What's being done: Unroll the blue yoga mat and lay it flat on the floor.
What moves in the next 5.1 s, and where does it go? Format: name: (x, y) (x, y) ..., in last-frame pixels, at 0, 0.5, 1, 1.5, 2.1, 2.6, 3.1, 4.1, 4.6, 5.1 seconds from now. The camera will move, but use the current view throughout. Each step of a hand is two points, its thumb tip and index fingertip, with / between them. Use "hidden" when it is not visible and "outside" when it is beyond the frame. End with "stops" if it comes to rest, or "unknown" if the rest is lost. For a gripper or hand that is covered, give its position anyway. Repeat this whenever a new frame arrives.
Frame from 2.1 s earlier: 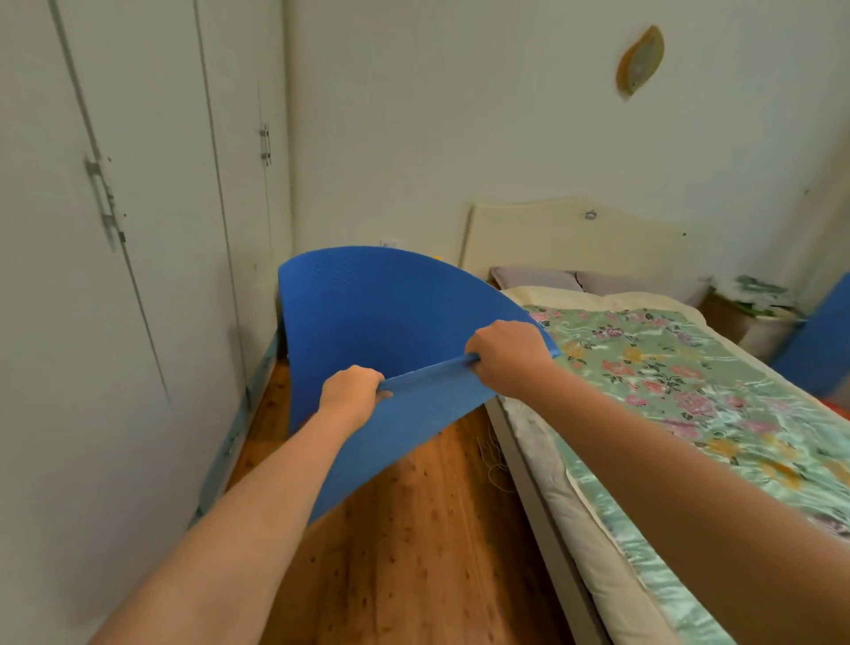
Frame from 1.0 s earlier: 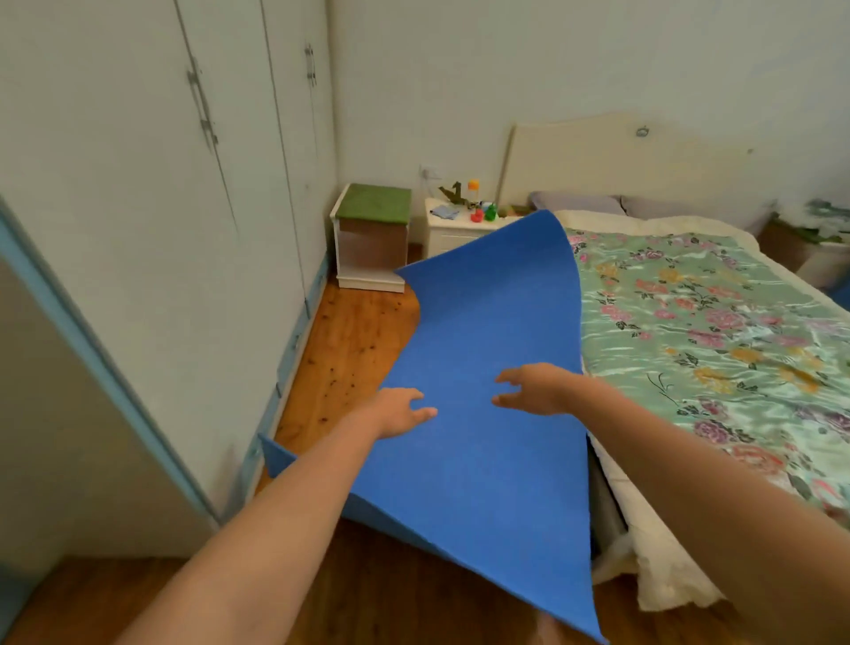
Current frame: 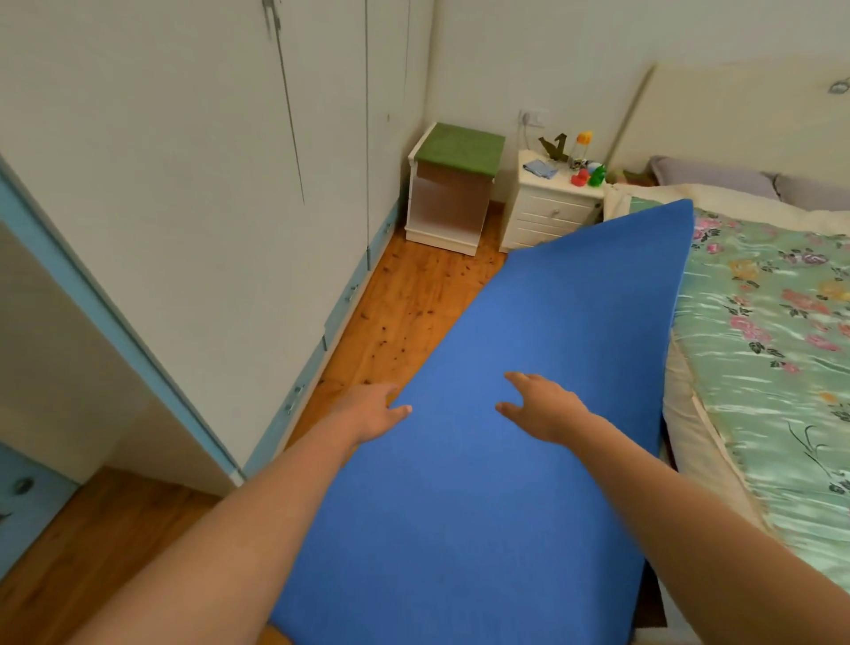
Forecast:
blue yoga mat: (505, 439) (505, 439) (505, 439) (433, 465) (399, 464) (352, 471) (350, 476) (415, 625) stops
left hand: (412, 402)/(396, 379) (359, 449)/(352, 436) (329, 518)/(318, 496) (334, 500)/(326, 492) (305, 516)/(302, 519) (252, 550)/(248, 557) (236, 552)/(228, 551) (375, 540)/(371, 514) (363, 588)/(369, 550) outside/(352, 600)
right hand: (497, 402)/(507, 369) (387, 449)/(400, 429) (349, 511)/(360, 493) (344, 499)/(360, 490) (304, 494)/(322, 473) (244, 529)/(260, 498) (238, 539)/(247, 515) (423, 535)/(432, 516) (406, 564)/(423, 543) (368, 627)/(388, 598)

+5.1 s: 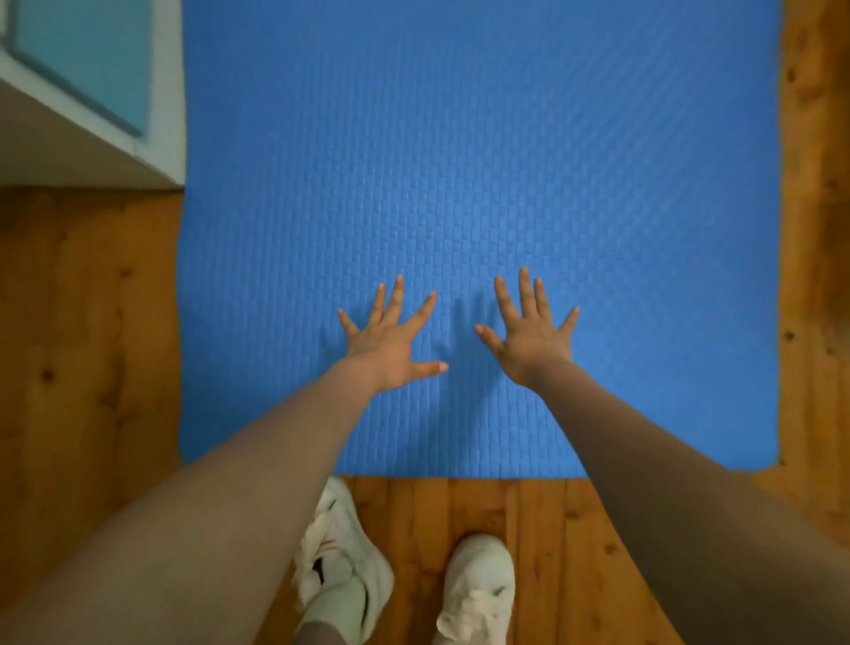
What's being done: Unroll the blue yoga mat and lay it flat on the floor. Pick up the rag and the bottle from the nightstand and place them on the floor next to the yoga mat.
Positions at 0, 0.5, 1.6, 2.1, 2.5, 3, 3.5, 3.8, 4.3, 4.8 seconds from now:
left hand: (446, 365)/(431, 289) (429, 432)/(411, 344) (450, 424)/(424, 354) (574, 463)/(612, 391) (593, 457)/(626, 388) (501, 418)/(497, 295) unknown
right hand: (477, 321)/(500, 271) (435, 400)/(465, 340) (661, 433)/(707, 399) (674, 439)/(720, 407) (672, 433)/(728, 407) (493, 402)/(542, 304) unknown

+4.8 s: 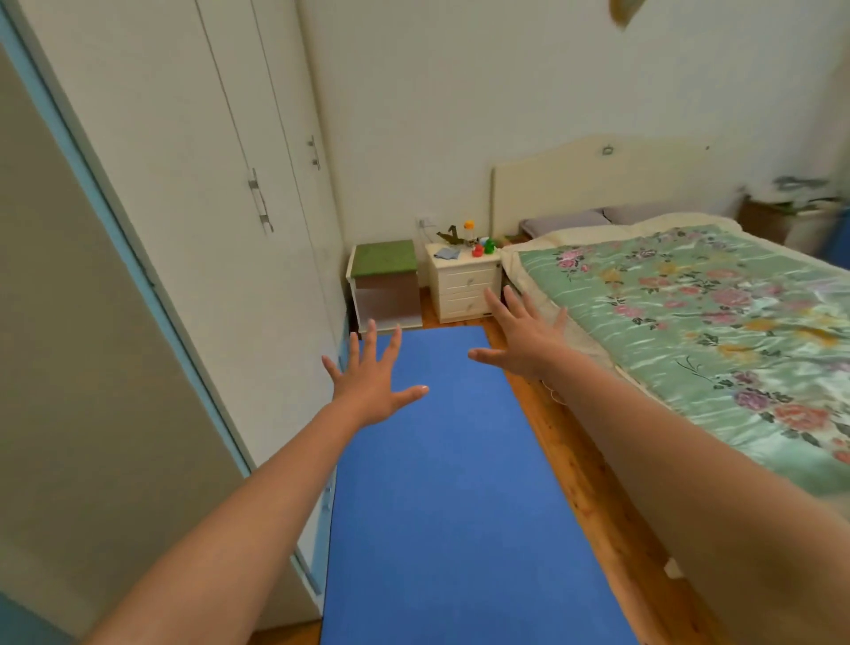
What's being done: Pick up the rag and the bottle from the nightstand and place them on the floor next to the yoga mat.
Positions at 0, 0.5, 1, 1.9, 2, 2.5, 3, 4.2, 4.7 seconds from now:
left hand: (428, 384)/(396, 323) (610, 298)/(570, 249) (667, 257)/(627, 221) (558, 194)/(536, 172) (550, 191)/(529, 170) (517, 179)/(498, 164) (485, 184)/(468, 173) (444, 248)/(434, 247) (437, 243)/(435, 246)
right hand: (467, 347)/(486, 283) (651, 276)/(656, 219) (710, 234)/(711, 186) (574, 176)/(575, 151) (565, 176)/(565, 153) (528, 170)/(526, 151) (493, 172)/(492, 159) (466, 235)/(466, 227) (456, 232)/(455, 227)

